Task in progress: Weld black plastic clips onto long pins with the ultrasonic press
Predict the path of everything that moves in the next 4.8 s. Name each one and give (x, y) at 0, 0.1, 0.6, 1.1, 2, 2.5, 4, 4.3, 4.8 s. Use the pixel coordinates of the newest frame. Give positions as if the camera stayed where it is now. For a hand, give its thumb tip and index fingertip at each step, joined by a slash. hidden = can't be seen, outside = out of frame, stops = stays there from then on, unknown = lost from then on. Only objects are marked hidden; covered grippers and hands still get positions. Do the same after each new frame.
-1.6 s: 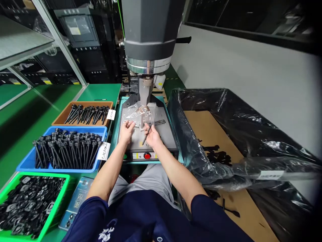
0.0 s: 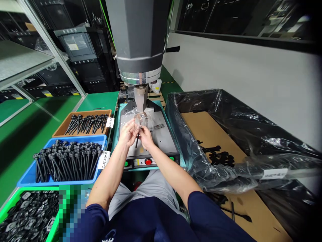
long black plastic pin: (138, 138) (141, 134) (142, 124) stops
left hand: (134, 122)/(133, 120) (135, 123)/(133, 121) (139, 125)/(135, 115) (138, 123)/(134, 113) (139, 127)/(133, 116) (139, 128)/(133, 116) (124, 160)/(118, 153) stops
right hand: (139, 129)/(139, 126) (140, 127)/(141, 124) (143, 118)/(143, 114) (141, 115)/(142, 112) (152, 130)/(152, 122) (157, 124)/(157, 124) (170, 156)/(177, 148) (171, 160)/(178, 149) (171, 160)/(178, 149)

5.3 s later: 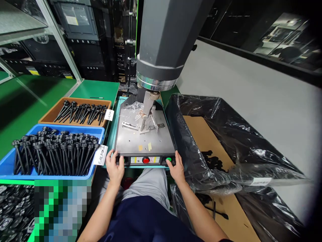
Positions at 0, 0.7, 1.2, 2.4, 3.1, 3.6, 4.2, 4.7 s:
long black plastic pin: (143, 122) (143, 122) (143, 122) (146, 118) (146, 146) (147, 144) (138, 144) (136, 143)
left hand: (122, 157)/(118, 151) (142, 124)/(133, 113) (143, 121)/(136, 110) (137, 120)/(131, 105) (129, 126)/(126, 112) (137, 142)/(135, 133) (140, 154)/(136, 155) (138, 159)/(137, 156)
right hand: (168, 159)/(176, 150) (169, 158)/(175, 151) (164, 155)/(164, 146) (149, 112)/(148, 108) (146, 138)/(144, 135) (146, 145)/(148, 138) (140, 146)/(137, 143) (134, 144)/(137, 142)

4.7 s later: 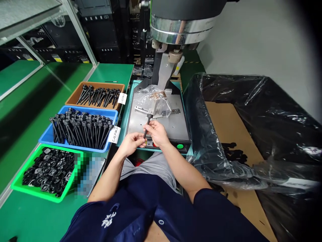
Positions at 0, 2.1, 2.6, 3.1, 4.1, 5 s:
small black plastic clip: hidden hidden (62, 147) (97, 127) (159, 130) (158, 129)
left hand: (148, 140)/(147, 138) (65, 163)/(61, 164) (63, 148)/(62, 148) (98, 130)/(97, 126) (157, 132)/(155, 128) (155, 133)/(156, 128)

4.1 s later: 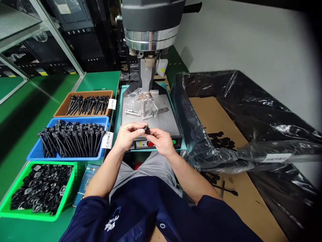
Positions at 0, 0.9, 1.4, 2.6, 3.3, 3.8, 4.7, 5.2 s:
clear plastic film: (141, 103) (141, 103) (141, 103) (139, 103) (134, 103) (134, 100) (134, 101) (137, 93)
long black plastic pin: (147, 133) (147, 133) (152, 125) (149, 119) (147, 104) stops
small black plastic clip: (146, 128) (147, 129) (152, 120) (154, 109) (148, 95) stops
left hand: (145, 131)/(143, 127) (145, 132)/(146, 127) (143, 123)/(143, 123) (137, 113)/(131, 107) (135, 107)/(125, 98) (133, 105)/(124, 96) (130, 105)/(122, 96) (131, 102)/(122, 92)
right hand: (147, 136)/(145, 132) (146, 135)/(146, 131) (150, 123)/(149, 118) (154, 107)/(151, 106) (146, 97)/(146, 93) (146, 94)/(145, 92) unknown

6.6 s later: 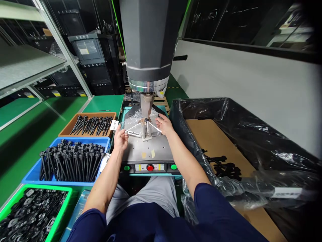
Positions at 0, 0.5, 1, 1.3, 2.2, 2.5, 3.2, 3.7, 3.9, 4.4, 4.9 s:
clear plastic film: (141, 125) (141, 124) (140, 124) (141, 124) (146, 126) (146, 126) (152, 129) (153, 129) (146, 126) stops
left hand: (125, 131)/(120, 124) (124, 133)/(119, 125) (122, 135)/(117, 127) (123, 135)/(118, 129) (124, 143)/(118, 140) (129, 144)/(122, 138) (152, 132)/(150, 119) (153, 130)/(152, 120) (152, 131)/(152, 121) (148, 134)/(149, 121) (146, 133)/(146, 119)
right hand: (157, 118)/(159, 114) (157, 120)/(158, 116) (157, 121)/(158, 116) (157, 121)/(157, 117) (166, 126)/(166, 123) (158, 131)/(164, 122) (159, 134)/(163, 129) (165, 131)/(166, 126) (155, 123)/(151, 118) (151, 122)/(146, 118) (149, 124)/(146, 118)

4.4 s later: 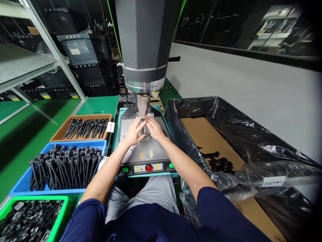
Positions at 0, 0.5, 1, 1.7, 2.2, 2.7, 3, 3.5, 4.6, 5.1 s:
left hand: (145, 135)/(146, 121) (143, 134)/(142, 120) (144, 133)/(142, 119) (125, 169)/(117, 159) (124, 170)/(118, 160) (125, 168)/(119, 160) (147, 158)/(146, 153) (143, 141)/(137, 135) (134, 128)/(126, 124) (135, 129)/(126, 124)
right hand: (147, 123)/(143, 118) (146, 124)/(143, 118) (147, 124)/(144, 118) (172, 164)/(178, 154) (172, 166)/(178, 155) (171, 166)/(179, 155) (175, 155)/(176, 151) (151, 131)/(154, 130) (142, 123)/(144, 119) (146, 127)/(147, 124)

